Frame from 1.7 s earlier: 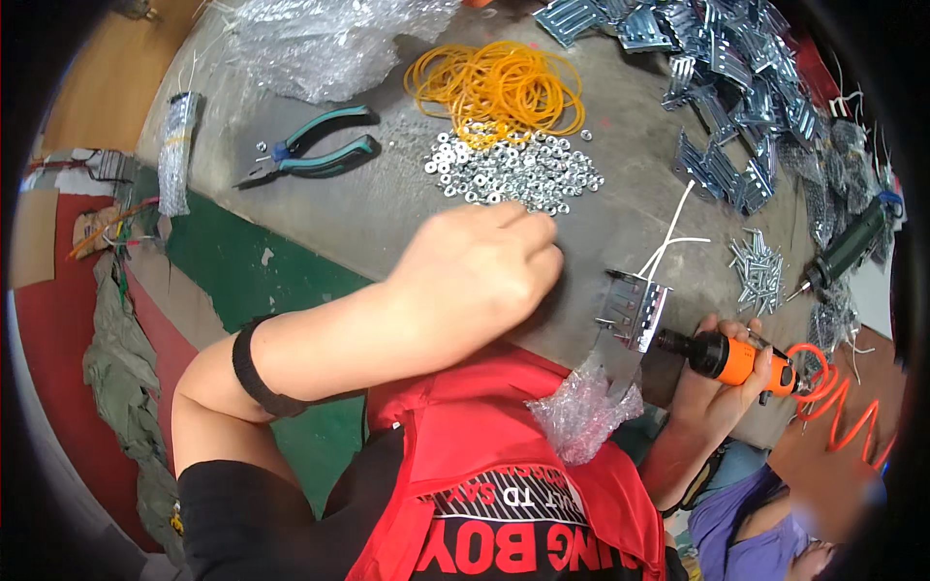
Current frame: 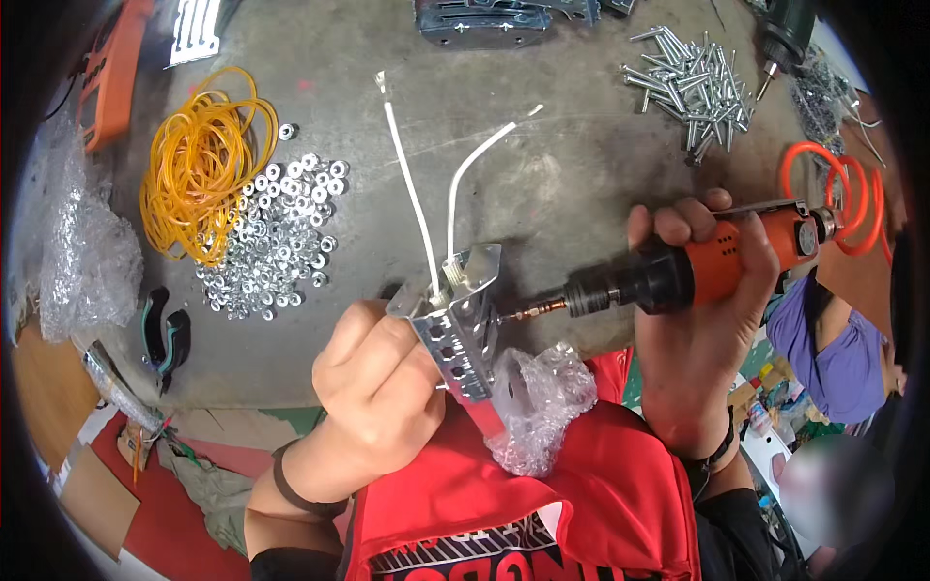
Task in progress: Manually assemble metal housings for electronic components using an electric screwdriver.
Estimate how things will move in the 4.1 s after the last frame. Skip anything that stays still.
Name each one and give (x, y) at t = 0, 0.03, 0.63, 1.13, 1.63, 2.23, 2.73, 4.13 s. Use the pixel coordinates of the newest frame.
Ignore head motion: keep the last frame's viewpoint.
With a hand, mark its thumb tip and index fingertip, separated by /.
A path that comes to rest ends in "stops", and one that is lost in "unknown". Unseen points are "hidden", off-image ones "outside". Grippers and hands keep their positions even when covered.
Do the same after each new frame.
orange and black power screwdriver: (700, 267) (699, 267) (696, 238) (835, 206) (829, 228) (834, 304) stops
metal housing with white wires and bubble wrap: (480, 363) (479, 363) (501, 371) (439, 356) (383, 370) (377, 394) (387, 428) (179, 414)
left hand: (429, 372)/(435, 342) (430, 373)/(436, 342) (432, 348)/(435, 327) (406, 394)/(401, 286) (362, 401)/(325, 305) (351, 423)/(315, 347) (307, 484)/(284, 538) (216, 445)/(189, 384)
right hand: (762, 226)/(718, 197) (762, 226)/(718, 196) (760, 215)/(717, 174) (829, 214)/(835, 178) (851, 234)/(875, 204) (623, 420)/(607, 450) (425, 471)/(415, 417) (250, 77)/(265, 49)

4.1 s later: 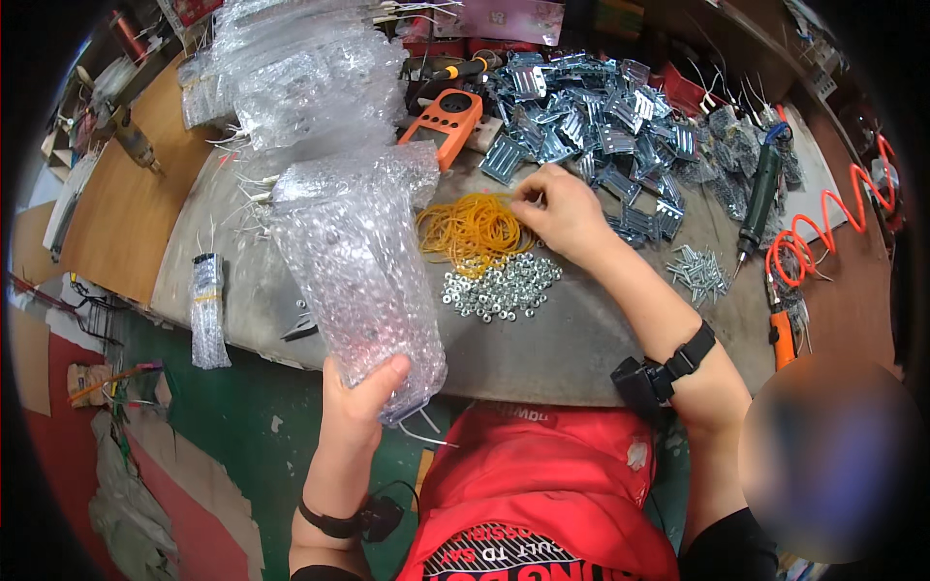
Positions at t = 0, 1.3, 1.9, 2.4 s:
metal housing with white wires and bubble wrap: (381, 327) (513, 363) (170, 277) (212, 286)
left hand: (409, 358)/(401, 319) (479, 370)/(472, 335) (189, 277)/(156, 266) (233, 295)/(187, 264)
right hand: (516, 208)/(523, 199) (576, 431)/(507, 341) (363, 240)/(337, 198) (350, 211)/(339, 161)

